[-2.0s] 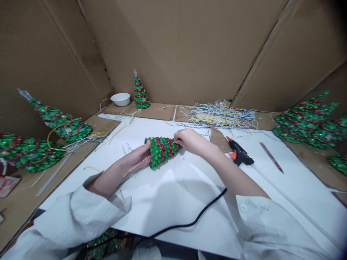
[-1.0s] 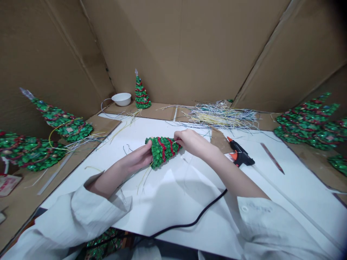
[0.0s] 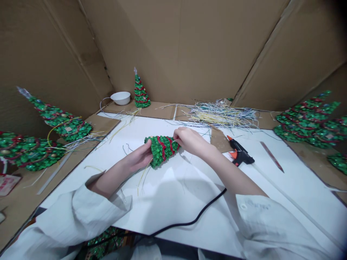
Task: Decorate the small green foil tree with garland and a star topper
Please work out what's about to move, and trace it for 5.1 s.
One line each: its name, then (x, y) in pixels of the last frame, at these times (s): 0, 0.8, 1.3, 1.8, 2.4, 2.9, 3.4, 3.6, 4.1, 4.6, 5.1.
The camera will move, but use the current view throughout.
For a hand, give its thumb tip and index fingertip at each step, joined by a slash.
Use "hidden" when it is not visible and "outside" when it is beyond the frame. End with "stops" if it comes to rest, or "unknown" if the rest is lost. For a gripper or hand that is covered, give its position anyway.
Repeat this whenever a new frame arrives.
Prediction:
small green Christmas tree with red garland: (162, 149) (165, 148) (164, 148) (163, 147) (168, 150) stops
black and orange hot glue gun: (240, 152) (240, 152) (243, 151) (256, 146) (232, 145) (207, 168) (200, 168) stops
left hand: (152, 139)/(166, 141) (152, 139)/(164, 141) (151, 140)/(161, 141) (150, 141)/(159, 137) (157, 150)/(166, 147) (159, 157)/(167, 154) (159, 157)/(167, 156) (158, 156)/(167, 155) (158, 159)/(167, 155) (159, 158)/(168, 153) (160, 158)/(169, 151)
right hand: (181, 139)/(176, 142) (217, 149)/(218, 152) (238, 158)/(233, 163) (240, 159)/(241, 154) (220, 154)/(212, 153) (204, 178)/(210, 180) (199, 179)/(204, 179) stops

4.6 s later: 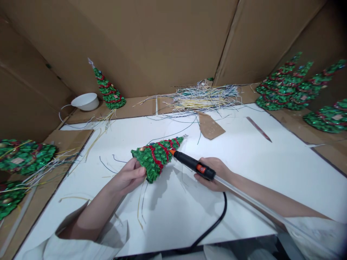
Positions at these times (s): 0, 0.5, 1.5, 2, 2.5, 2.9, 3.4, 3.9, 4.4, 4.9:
small green Christmas tree with red garland: (156, 155) (156, 155) (156, 156) (156, 156) (156, 156) (156, 157) (156, 161) (157, 163) (157, 158) (158, 157)
black and orange hot glue gun: (195, 165) (195, 166) (196, 165) (196, 165) (197, 165) (203, 158) (240, 124) (249, 123) (237, 132) (233, 136)
left hand: (147, 168)/(157, 157) (147, 168)/(157, 155) (146, 169)/(156, 158) (147, 169)/(157, 156) (146, 170)/(157, 158) (146, 170)/(157, 159) (147, 170)/(156, 157) (147, 172)/(157, 158) (146, 167)/(145, 163) (148, 173)/(152, 161)
right hand: (196, 173)/(203, 173) (196, 173)/(203, 173) (196, 172)/(204, 173) (197, 172)/(204, 173) (197, 172)/(204, 173) (200, 168)/(204, 171) (237, 124)/(231, 131) (230, 134)/(235, 132) (222, 144)/(236, 148) (214, 141)/(216, 138)

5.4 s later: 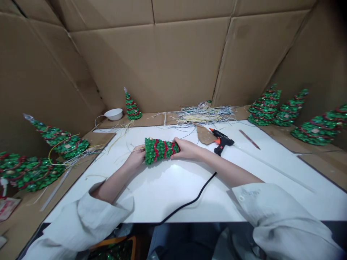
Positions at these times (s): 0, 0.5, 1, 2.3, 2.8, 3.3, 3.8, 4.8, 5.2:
left hand: (157, 151)/(157, 148) (155, 147)/(155, 146) (151, 147)/(151, 144) (148, 147)/(148, 144) stops
right hand: (170, 158)/(172, 146) (170, 151)/(172, 148) (169, 152)/(174, 148) (168, 152)/(174, 149) (168, 152)/(174, 149) (168, 153)/(173, 149) (168, 152)/(172, 150) (170, 158)/(173, 150) (170, 158)/(173, 150)

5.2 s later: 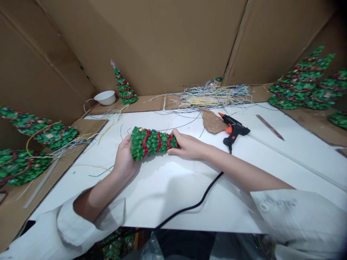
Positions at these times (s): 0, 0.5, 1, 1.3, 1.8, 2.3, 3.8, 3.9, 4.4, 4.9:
flat red craft knife: (270, 127) (270, 127) (270, 127) (270, 127) (270, 127) (270, 127) (270, 127) (270, 127) (270, 127) (263, 117)
left hand: (142, 138)/(141, 134) (141, 139)/(139, 135) (140, 135)/(142, 136) (144, 140)/(145, 138) (147, 145)/(146, 141) (143, 139)/(142, 135) (140, 145)/(144, 142) (137, 144)/(144, 142) (140, 148)/(146, 138) (149, 141)/(149, 137)
right hand: (168, 152)/(172, 142) (167, 151)/(171, 142) (168, 152)/(172, 141) (168, 151)/(172, 140) (168, 153)/(171, 141) (168, 154)/(171, 143) (167, 153)/(172, 141) (167, 152)/(172, 141) (166, 152)/(171, 140) (263, 116)/(265, 116)

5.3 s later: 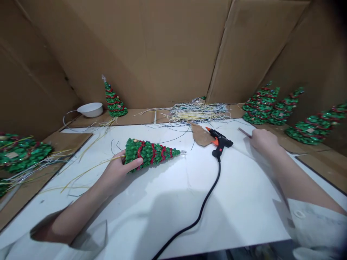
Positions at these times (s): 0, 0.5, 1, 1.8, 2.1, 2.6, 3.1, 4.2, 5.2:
flat red craft knife: (247, 134) (178, 130) (180, 143) (182, 156) (181, 157) (181, 168) (180, 174) (179, 176) (182, 172)
left hand: (142, 159)/(140, 154) (144, 157)/(143, 154) (144, 156)/(143, 153) (141, 155)/(140, 155) (140, 157)/(140, 158) (143, 158)/(143, 160) (144, 162)/(139, 172) (144, 161)/(140, 171) (143, 161)/(140, 167)
right hand: (252, 136)/(256, 139) (174, 142)/(178, 134) (169, 150)/(174, 146) (169, 154)/(177, 156) (167, 152)/(173, 156) (165, 161)/(168, 160) (164, 165)/(167, 163) (164, 163)/(168, 170) (167, 161)/(168, 169)

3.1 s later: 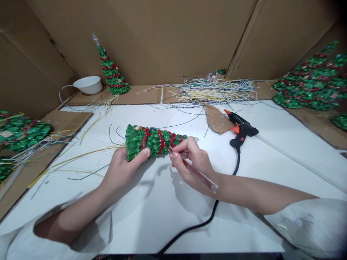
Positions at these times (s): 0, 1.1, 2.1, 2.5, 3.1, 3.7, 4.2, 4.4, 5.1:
flat red craft knife: (194, 169) (192, 171) (196, 166) (207, 159) stops
left hand: (149, 150)/(143, 161) (148, 149)/(144, 159) (147, 149)/(144, 156) (147, 148)/(148, 148) (147, 150)/(148, 150) stops
right hand: (173, 156)/(177, 154) (173, 153)/(177, 162) (177, 151)/(178, 161) (185, 147)/(181, 161) (183, 149)/(183, 163) (184, 147)/(184, 163) (184, 149)/(184, 165) (185, 147)/(185, 163) (184, 149)/(188, 164)

